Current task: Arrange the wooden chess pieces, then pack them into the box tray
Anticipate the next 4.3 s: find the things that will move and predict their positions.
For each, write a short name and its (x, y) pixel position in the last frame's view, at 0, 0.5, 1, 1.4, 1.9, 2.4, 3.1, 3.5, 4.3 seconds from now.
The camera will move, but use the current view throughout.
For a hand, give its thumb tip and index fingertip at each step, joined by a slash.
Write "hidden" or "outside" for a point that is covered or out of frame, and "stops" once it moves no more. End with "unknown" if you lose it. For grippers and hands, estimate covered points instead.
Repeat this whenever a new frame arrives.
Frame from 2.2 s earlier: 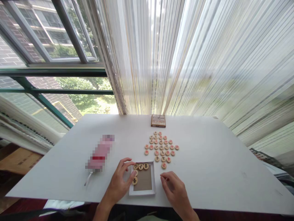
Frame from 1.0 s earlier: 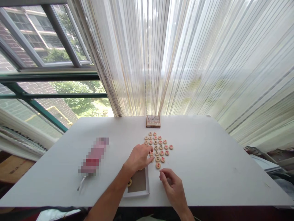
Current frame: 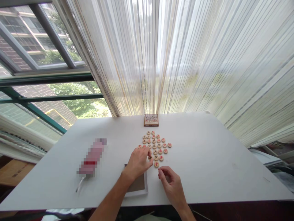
round wooden chess piece with black character: (150, 158) (143, 166) (139, 173) (141, 175) (142, 174) (146, 173) (147, 172) (145, 173) (129, 164)
left hand: (151, 158)/(151, 157) (142, 169)/(144, 163) (141, 178)/(141, 171) (141, 181)/(143, 171) (138, 179)/(140, 171) (124, 169)/(126, 165) (125, 169)/(126, 162) (140, 173)/(141, 167) (127, 167)/(129, 161)
right hand: (160, 171)/(158, 171) (159, 171)/(158, 171) (145, 174)/(144, 171) (143, 174)/(142, 174) (143, 176)/(143, 173) (145, 176)/(144, 169) (146, 175)/(145, 167) (145, 177)/(143, 169) (147, 176)/(144, 172)

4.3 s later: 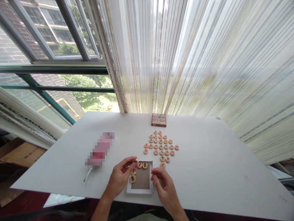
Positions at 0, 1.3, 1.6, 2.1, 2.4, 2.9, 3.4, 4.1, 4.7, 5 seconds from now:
round wooden chess piece with black character: (136, 161) (137, 164) (140, 166) (141, 171) stops
left hand: (136, 164)/(136, 158) (137, 167)/(138, 161) (139, 169)/(140, 164) (140, 173)/(141, 171) (142, 174)/(143, 174) (141, 171)/(141, 170) (141, 174)/(141, 171) (143, 172)/(144, 170) (144, 171)/(145, 169) (141, 172)/(141, 171)

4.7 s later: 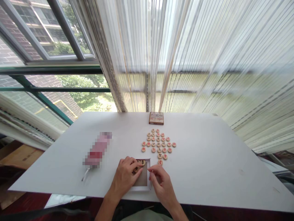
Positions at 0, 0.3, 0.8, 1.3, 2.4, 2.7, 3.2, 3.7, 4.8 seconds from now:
left hand: (141, 168)/(142, 166) (138, 169)/(138, 169) (138, 170)/(139, 169) (135, 172)/(137, 168) (134, 174)/(135, 169) (134, 167)/(135, 165) (141, 154)/(144, 152) (157, 158)/(164, 156) (151, 162)/(157, 159)
right hand: (152, 173)/(149, 171) (152, 173)/(149, 171) (152, 173)/(149, 171) (152, 173)/(148, 171) (151, 173)/(148, 171) (152, 173)/(148, 172) (166, 169)/(162, 167) (174, 167)/(171, 165) (174, 168)/(171, 165)

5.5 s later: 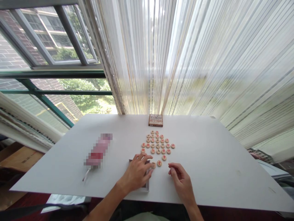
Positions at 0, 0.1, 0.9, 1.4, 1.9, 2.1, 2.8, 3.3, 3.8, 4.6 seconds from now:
round wooden chess piece with black character: (153, 165) (154, 165) (154, 167) (151, 172) (149, 172) (148, 173) (152, 170) stops
left hand: (152, 170)/(156, 167) (153, 169)/(156, 165) (153, 171)/(156, 164) (150, 176)/(152, 167) (148, 177)/(150, 169) (149, 178)/(150, 169) (130, 169)/(133, 159) (128, 171)/(133, 160) (128, 170)/(133, 160) (141, 177)/(143, 168)
right hand: (172, 168)/(169, 165) (172, 168)/(169, 165) (170, 167)/(168, 165) (154, 172)/(153, 173) (152, 172)/(151, 172) (151, 173)/(150, 172) (151, 175)/(151, 167) (151, 175)/(150, 168) (150, 175)/(150, 175) (152, 173)/(148, 169)

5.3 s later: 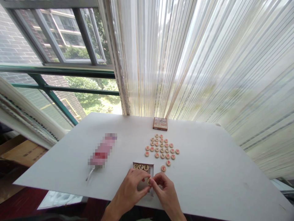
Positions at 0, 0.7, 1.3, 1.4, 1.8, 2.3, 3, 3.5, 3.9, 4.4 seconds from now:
round wooden chess piece with black character: (150, 182) (140, 176) (144, 179) stops
left hand: (149, 186)/(152, 178) (140, 179)/(143, 172) (143, 182)/(147, 176) (143, 182)/(147, 176) (143, 183)/(147, 177) (133, 181)/(138, 173) (133, 177)/(133, 176) (133, 172)/(139, 166) stops
right hand: (151, 180)/(152, 183) (156, 179)/(155, 184) (156, 179)/(156, 183) (156, 178)/(156, 183) (156, 179)/(156, 184) (154, 183)/(152, 184) (147, 193)/(143, 186) (147, 192)/(143, 182) (147, 186)/(145, 172) (146, 184)/(144, 171)

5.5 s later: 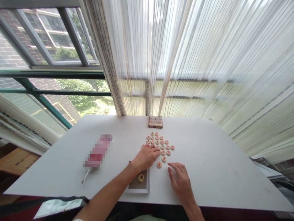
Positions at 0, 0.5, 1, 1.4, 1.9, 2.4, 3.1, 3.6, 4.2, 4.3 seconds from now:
round wooden chess piece with black character: (158, 152) (158, 157) (154, 162) (154, 164) (155, 167) (153, 175) (149, 176) (151, 176) stops
left hand: (158, 156)/(162, 155) (157, 160)/(161, 159) (156, 162)/(154, 165) (156, 167)/(154, 168) (156, 168)/(156, 166) (152, 180)/(155, 174) (147, 179)/(151, 171) (136, 171)/(139, 166) (127, 166)/(131, 161) (127, 166)/(130, 161)
right hand: (171, 170)/(168, 164) (172, 169)/(169, 164) (173, 169)/(170, 164) (174, 168)/(171, 165) (171, 168)/(168, 165) (156, 175)/(156, 172) (151, 179)/(150, 174) (152, 177)/(150, 172) (151, 178)/(150, 170) (151, 178)/(150, 170)

